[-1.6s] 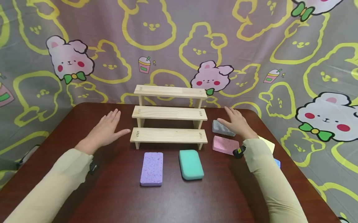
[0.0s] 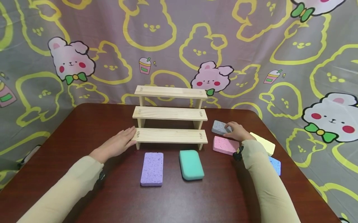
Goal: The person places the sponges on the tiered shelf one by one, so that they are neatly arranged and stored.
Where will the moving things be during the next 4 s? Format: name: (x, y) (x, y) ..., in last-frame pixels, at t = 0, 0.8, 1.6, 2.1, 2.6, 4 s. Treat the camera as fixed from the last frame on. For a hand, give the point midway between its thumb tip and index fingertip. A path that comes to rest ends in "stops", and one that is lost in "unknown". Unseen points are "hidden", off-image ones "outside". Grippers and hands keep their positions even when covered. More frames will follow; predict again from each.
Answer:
gray sponge: (223, 129) (223, 129) (224, 122) (225, 107) (224, 89) (177, 79)
right hand: (224, 132) (227, 133) (229, 124) (230, 109) (229, 92) (182, 82)

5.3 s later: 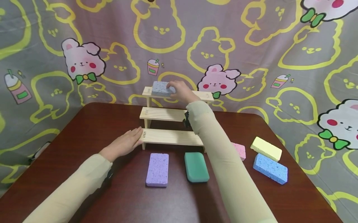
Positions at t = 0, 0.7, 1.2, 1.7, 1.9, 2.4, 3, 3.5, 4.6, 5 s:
right hand: (168, 92) (168, 91) (173, 87) (186, 88) (192, 90) (210, 98) (235, 106) (252, 114) (266, 144) (267, 150)

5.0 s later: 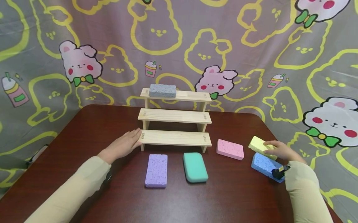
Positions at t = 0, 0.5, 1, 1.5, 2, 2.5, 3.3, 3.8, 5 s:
yellow sponge: (263, 148) (264, 148) (263, 147) (261, 138) (251, 126) (241, 115) (226, 102) (212, 97) (195, 92)
right hand: (264, 149) (264, 150) (264, 149) (262, 138) (253, 126) (243, 116) (227, 103) (215, 97) (197, 93)

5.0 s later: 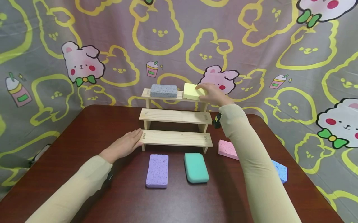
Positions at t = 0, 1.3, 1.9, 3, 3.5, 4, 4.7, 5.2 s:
right hand: (198, 93) (194, 94) (202, 93) (219, 113) (223, 125) (227, 140) (229, 151) (230, 152)

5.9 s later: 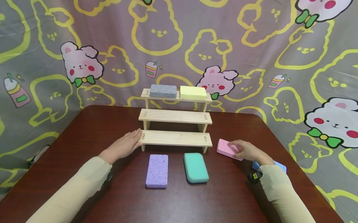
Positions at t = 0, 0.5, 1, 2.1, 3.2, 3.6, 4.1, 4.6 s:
pink sponge: (230, 149) (230, 144) (230, 136) (216, 121) (194, 112) (184, 111) (173, 111) (166, 112)
right hand: (231, 151) (231, 146) (232, 137) (218, 123) (195, 114) (186, 113) (173, 113) (166, 114)

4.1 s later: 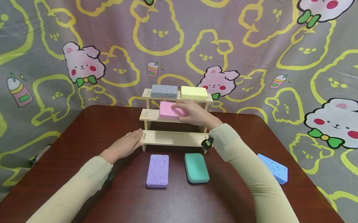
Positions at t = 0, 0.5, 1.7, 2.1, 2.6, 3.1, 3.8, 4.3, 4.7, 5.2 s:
pink sponge: (173, 111) (167, 112) (164, 113) stops
right hand: (174, 113) (167, 114) (163, 114) (163, 114) (163, 114) (164, 112) (178, 109) (194, 112) (206, 113) (227, 116)

